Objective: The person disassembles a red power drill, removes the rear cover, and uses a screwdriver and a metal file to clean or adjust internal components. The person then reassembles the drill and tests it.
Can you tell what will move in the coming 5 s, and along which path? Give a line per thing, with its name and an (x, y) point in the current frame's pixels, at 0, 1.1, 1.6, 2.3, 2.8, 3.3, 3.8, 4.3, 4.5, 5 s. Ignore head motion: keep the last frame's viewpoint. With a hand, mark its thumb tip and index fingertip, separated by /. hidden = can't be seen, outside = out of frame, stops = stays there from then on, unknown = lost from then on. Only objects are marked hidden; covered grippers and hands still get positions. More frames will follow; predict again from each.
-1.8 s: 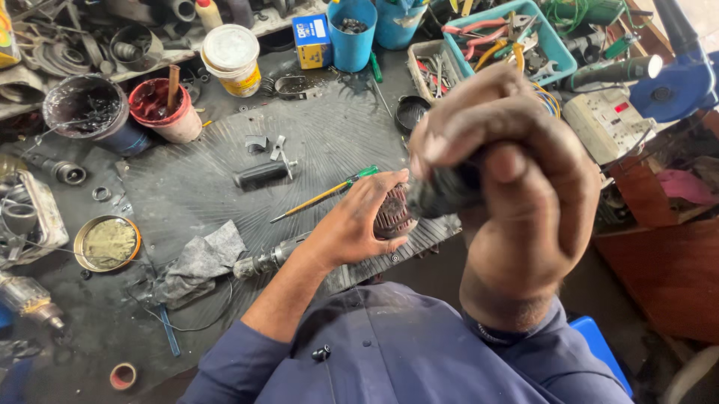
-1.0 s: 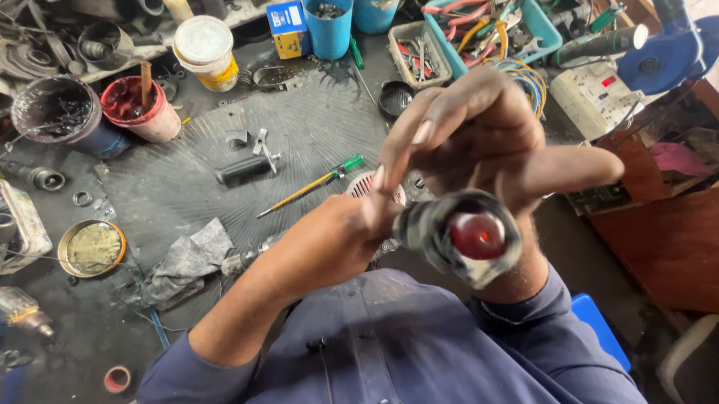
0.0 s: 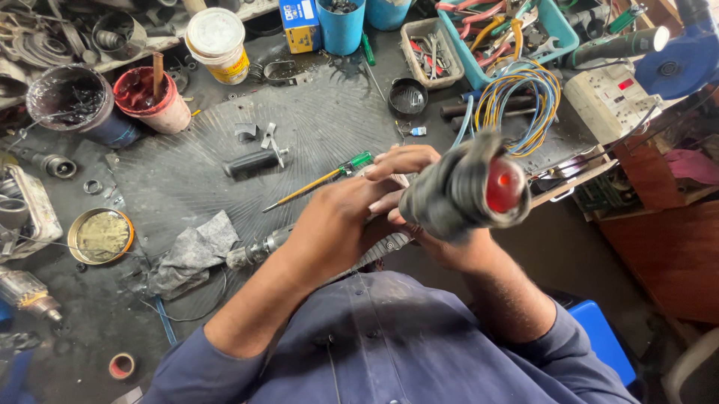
red power drill: (371, 208) (374, 193) (376, 201) (375, 202) (374, 197) (364, 203) (362, 196) (368, 201) stops
round slotted rear cover: (367, 183) (367, 183) (386, 165) (396, 139) (390, 132) (382, 149) (378, 146) (375, 100) (333, 90) (332, 115)
large screwdriver with black taped handle: (449, 196) (442, 157) (526, 87) (489, 129) (468, 140) stops
left hand: (402, 227)/(401, 196) (388, 224)/(381, 205) (391, 213)/(376, 212) (398, 171)/(380, 136) (407, 219)/(391, 166) (402, 219)/(398, 163) (409, 204)/(403, 162) (407, 160)/(398, 120) (319, 86)/(330, 87) (282, 109)/(282, 102)
right hand: (386, 222)/(372, 204) (397, 204)/(395, 193) (451, 167)/(440, 153) (479, 170)/(486, 162) (443, 174)/(446, 166) (386, 178)/(381, 169) (383, 170)/(383, 165) (378, 162)/(378, 158) (373, 142)/(372, 135) (336, 126)/(335, 105)

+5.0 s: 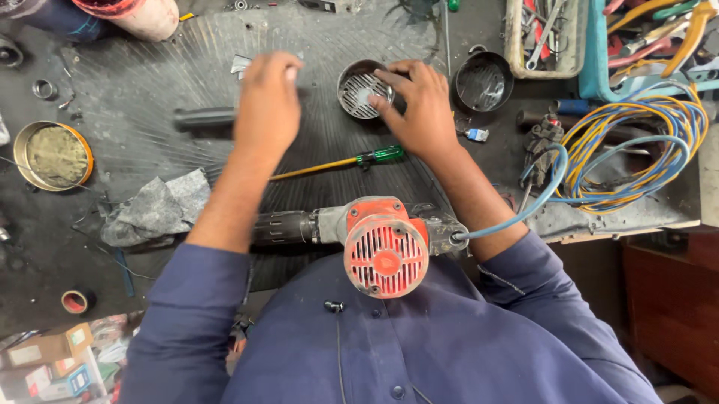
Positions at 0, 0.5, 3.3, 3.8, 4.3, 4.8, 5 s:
red power drill: (374, 230) (374, 230) (362, 285) (366, 282) (402, 280) (421, 261) (417, 250)
round slotted rear cover: (366, 90) (362, 46) stops
black drill side handle: (210, 119) (178, 119) (187, 120) stops
left hand: (297, 63)/(299, 53) (297, 107)/(290, 100) (324, 347)/(334, 193) (328, 301)/(403, 250) (432, 340)/(426, 293) (446, 283)/(443, 257) (417, 242)/(413, 229)
right hand: (369, 102)/(376, 71) (351, 99)/(406, 6) outside outside outside outside outside

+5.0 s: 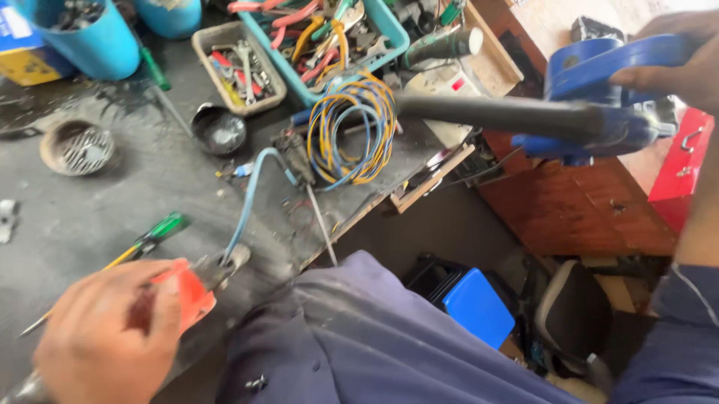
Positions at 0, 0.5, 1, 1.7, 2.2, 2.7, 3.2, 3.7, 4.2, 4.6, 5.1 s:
red power drill: (180, 294) (167, 286) (153, 305) outside outside (58, 374) (96, 322) (140, 323) (133, 322) (130, 320) (154, 308)
large screwdriver with black taped handle: (303, 177) (303, 177) (303, 177) (340, 125) (294, 268) (239, 191) (217, 146) (181, 148) stops
green and yellow screwdriver: (126, 254) (126, 254) (126, 254) (126, 254) (126, 254) (126, 254) (126, 254) (123, 256) (108, 249) outside (83, 323)
blue electric air blower: (601, 107) (529, 91) (467, 76) (467, 76) (467, 76) (467, 76) (467, 76) hidden hidden hidden hidden
left hand: (167, 287)/(158, 279) (133, 283)/(128, 279) (125, 295)/(127, 290) (198, 390)/(138, 339) (171, 356)/(110, 298) (188, 360)/(125, 306) (192, 351)/(129, 300) (73, 287)/(67, 280) (82, 258)/(73, 261) outside (112, 289)/(111, 281)

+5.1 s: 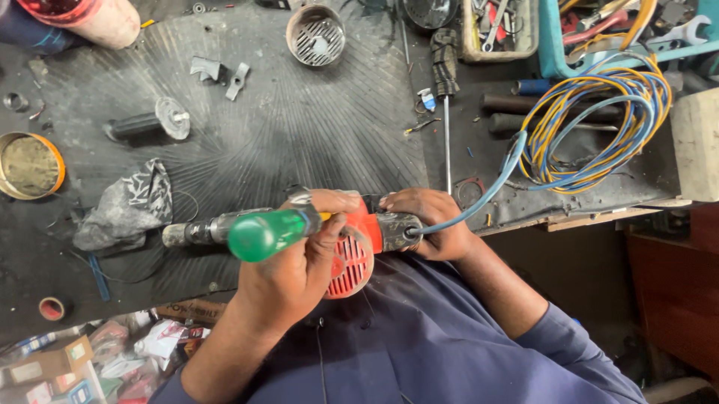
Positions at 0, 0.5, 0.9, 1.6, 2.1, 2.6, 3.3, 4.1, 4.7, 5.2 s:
red power drill: (348, 239) (332, 231) (329, 229) (331, 260) (337, 283) (337, 294) (335, 294) (338, 296) (345, 280) (347, 270)
green and yellow screwdriver: (294, 222) (303, 158) (317, 156) (333, 156) (360, 140) (279, 208) (278, 187) (290, 192) (326, 172) (402, 139)
left hand: (341, 215)/(340, 205) (296, 168)/(299, 150) (293, 188)/(306, 177) (310, 261)/(314, 242) (333, 247)/(341, 218) (334, 287)/(343, 260) (340, 266)/(341, 258) (319, 287)/(346, 261) (324, 311)/(330, 295) (319, 309)/(339, 300)
right hand: (393, 246)/(392, 208) (392, 233)/(392, 203) (430, 173)/(444, 150) (381, 131)/(381, 111) (434, 19)/(419, 44) (295, 73)/(289, 96) (296, 91)/(294, 112) (300, 230)/(290, 203) (351, 190)/(339, 150) (416, 146)/(412, 112)

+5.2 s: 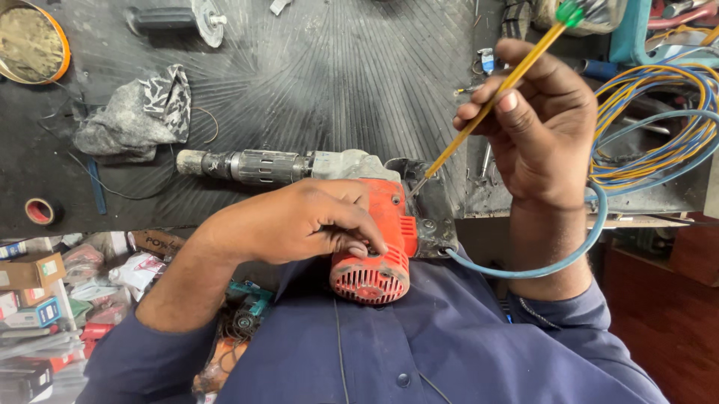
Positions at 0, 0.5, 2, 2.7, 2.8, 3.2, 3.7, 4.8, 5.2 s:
red power drill: (376, 222) (377, 232) (368, 207) (381, 133) (385, 131) (379, 147) (382, 168) (348, 185) (348, 185)
green and yellow screwdriver: (519, 71) (499, 80) (485, 149) (500, 281) (475, 267) (383, 287) (374, 299) (374, 314) (381, 309)
left hand: (356, 253)/(380, 247) (390, 269)/(382, 243) outside (394, 188)/(396, 100) (397, 190)/(398, 100) (395, 211)/(393, 143) (378, 219)/(393, 175) (369, 293)/(398, 280) (389, 282)/(392, 278)
right hand: (506, 92)/(506, 54) (480, 111)/(476, 75) (482, 199)/(476, 165) (504, 288)/(500, 260) (451, 315)/(469, 288) (380, 332)/(384, 306) (371, 340)/(374, 314) (381, 393)/(363, 346) (351, 370)/(391, 350)

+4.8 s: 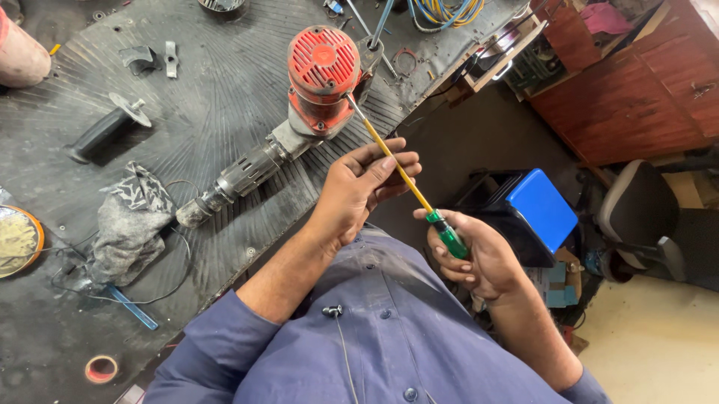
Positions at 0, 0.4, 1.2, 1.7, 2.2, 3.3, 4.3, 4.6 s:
red power drill: (315, 101) (315, 101) (326, 76) (335, 86) (334, 83) (324, 89) (323, 96) (323, 96)
green and yellow screwdriver: (404, 176) (407, 174) (411, 175) (420, 195) (424, 201) (388, 119) (425, 158) (435, 136)
small carbon brush with spring: hidden hidden hidden hidden hidden (356, 131) (373, 140) hidden
left hand: (387, 156)/(399, 144) (394, 146)/(396, 152) (342, 102)/(350, 89) (354, 117)/(358, 97) (359, 122)/(353, 118) (330, 125)/(309, 87) (354, 134)/(347, 108) (345, 92)/(341, 97)
right hand: (455, 216)/(420, 212) (427, 233)/(438, 195) (447, 193)/(415, 192) (425, 209)/(431, 211) (424, 200)/(429, 213) (364, 135)/(365, 117) (382, 152)/(391, 146) (394, 141)/(400, 125)

